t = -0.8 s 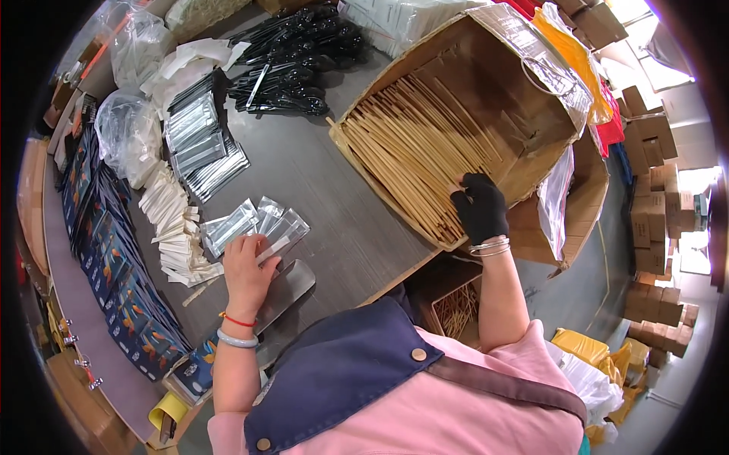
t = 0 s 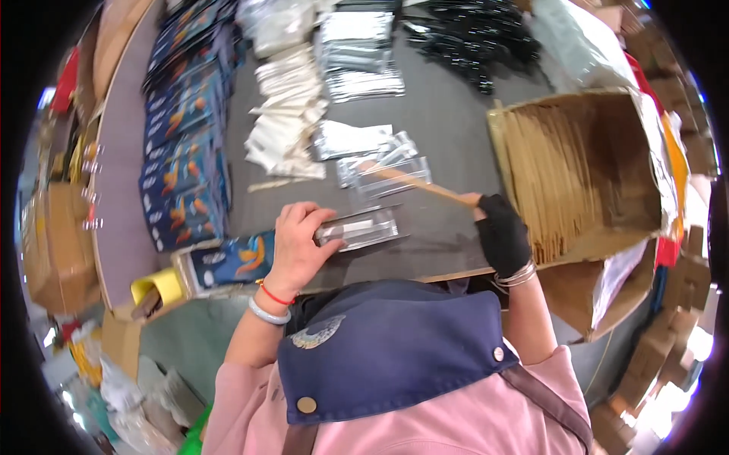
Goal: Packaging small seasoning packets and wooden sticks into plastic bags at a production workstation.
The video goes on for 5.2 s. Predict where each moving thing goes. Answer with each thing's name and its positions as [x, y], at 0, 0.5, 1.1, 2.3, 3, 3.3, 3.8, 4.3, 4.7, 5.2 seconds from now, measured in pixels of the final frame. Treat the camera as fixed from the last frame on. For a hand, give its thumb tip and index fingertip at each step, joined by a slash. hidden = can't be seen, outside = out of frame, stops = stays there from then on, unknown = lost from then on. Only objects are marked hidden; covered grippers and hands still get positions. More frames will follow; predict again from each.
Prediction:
flat metal loading guide: [355, 231] [355, 231] [385, 203] [356, 237] [356, 237] [356, 237] [356, 237] [356, 237] [372, 229] [379, 223]
pair of wooden chopsticks: [424, 185] [369, 226] hidden hidden hidden hidden hidden hidden hidden hidden
pair of wooden chopsticks: hidden hidden hidden hidden hidden hidden [395, 191] [366, 225] hidden hidden
clear plastic sachet: hidden hidden hidden hidden [362, 149] [357, 157] [363, 225] [355, 235] hidden hidden
blue printed pouch: [237, 259] [261, 261] [176, 204] hidden hidden hidden hidden hidden hidden hidden
blue printed pouch: hidden hidden [218, 288] [218, 288] [218, 288] [218, 288] [218, 288] [235, 268] [235, 271] [156, 211]
left hand: [334, 248]/[330, 217] [337, 265]/[331, 219] [242, 207]/[240, 187] [273, 187]/[271, 183] [348, 155]/[348, 139] [354, 153]/[349, 141] [343, 244]/[337, 214] [338, 259]/[333, 216] [321, 249]/[335, 234] [318, 242]/[275, 211]
right hand: [482, 212]/[474, 199] [399, 219]/[396, 210] [397, 231]/[404, 189] [498, 209]/[516, 189] [550, 209]/[554, 201] [565, 219]/[573, 208] [457, 204]/[452, 196] [389, 220]/[390, 210] [380, 249]/[374, 208] [393, 242]/[392, 203]

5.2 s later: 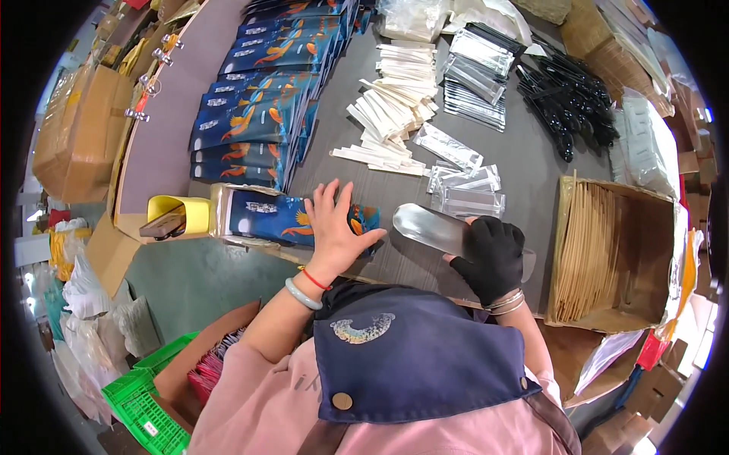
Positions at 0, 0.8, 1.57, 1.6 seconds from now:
flat metal loading guide: [456, 237] [425, 235] stops
blue printed pouch: [298, 221] [282, 222] stops
clear plastic sachet: [449, 148] [449, 148] [453, 152] [464, 154]
left hand: [378, 232]/[348, 184] [354, 164]/[352, 156] [442, 145]/[442, 142] [445, 146]/[445, 144]
right hand: [452, 259]/[469, 224] [509, 242]/[525, 222] [597, 282]/[605, 278] [601, 285]/[609, 282]

